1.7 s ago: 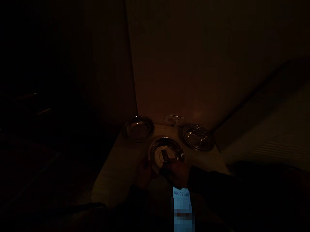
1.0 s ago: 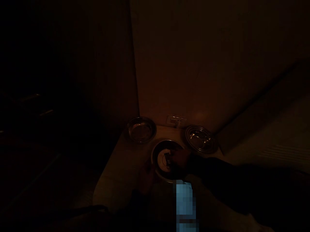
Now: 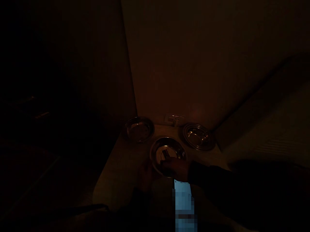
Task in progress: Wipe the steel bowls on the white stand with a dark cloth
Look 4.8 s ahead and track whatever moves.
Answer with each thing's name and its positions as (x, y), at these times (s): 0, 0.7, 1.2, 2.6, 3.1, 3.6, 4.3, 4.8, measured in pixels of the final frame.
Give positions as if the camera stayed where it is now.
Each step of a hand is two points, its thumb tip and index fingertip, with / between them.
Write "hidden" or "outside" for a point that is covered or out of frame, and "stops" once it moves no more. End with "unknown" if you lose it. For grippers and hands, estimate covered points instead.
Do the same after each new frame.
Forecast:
dark cloth: (165, 168) (167, 156) (146, 185) (133, 200) (141, 188) (141, 188) (141, 188) hidden
steel bowl with a dark label: (168, 156) (169, 153) (169, 152) (169, 152) (170, 152) (173, 150) (177, 146) (172, 151)
left hand: (152, 158)/(154, 157) (153, 154)/(156, 153) (148, 167)/(144, 155) (141, 168)/(140, 159) (157, 153)/(156, 150) (155, 150)/(151, 139) (159, 143)/(155, 133) (155, 151)/(155, 147)
right hand: (169, 170)/(162, 167) (164, 156)/(158, 149) (159, 161)/(157, 142) (186, 162)/(184, 164) (186, 154)/(185, 153) (187, 164)/(187, 163) (198, 147)/(193, 142) (190, 152)/(186, 152)

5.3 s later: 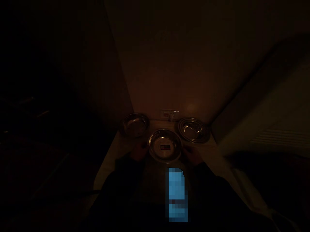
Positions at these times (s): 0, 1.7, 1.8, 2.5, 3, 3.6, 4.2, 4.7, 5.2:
stack of nested steel bowls: (193, 130) (198, 122) (197, 121) (167, 143) (165, 145) (165, 145) (188, 138) (195, 130) (195, 129)
right hand: (180, 146)/(179, 150) (214, 125)/(210, 126) (214, 125)/(209, 126) (185, 143)/(182, 147) (183, 146)/(181, 149) (182, 144)/(178, 144) (204, 137)/(199, 136) (209, 131)/(205, 131) (208, 130)/(206, 130)

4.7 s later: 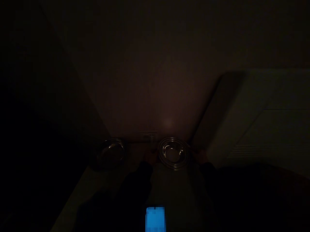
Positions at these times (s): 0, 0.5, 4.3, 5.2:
steel bowl with a patterned base: (110, 153) (110, 153) (96, 159) (124, 181)
right hand: (189, 150)/(187, 150) (189, 148)/(188, 148) (104, 159)/(103, 155) (150, 162)/(150, 154)

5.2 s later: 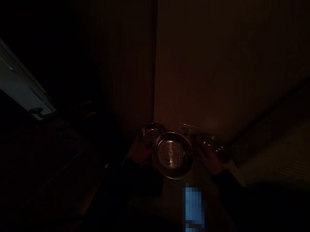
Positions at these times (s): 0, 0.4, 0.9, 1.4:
dark cloth: (152, 183) (152, 183) (152, 182) (158, 178)
steel bowl with a patterned base: (172, 155) (181, 160) (181, 159) (185, 161)
left hand: (158, 147)/(158, 143) (171, 150)/(170, 150) (158, 185)/(158, 168) (160, 179)/(162, 171)
right hand: (196, 148)/(194, 142) (198, 159)/(194, 155) (200, 159)/(197, 154) (167, 179)/(162, 164)

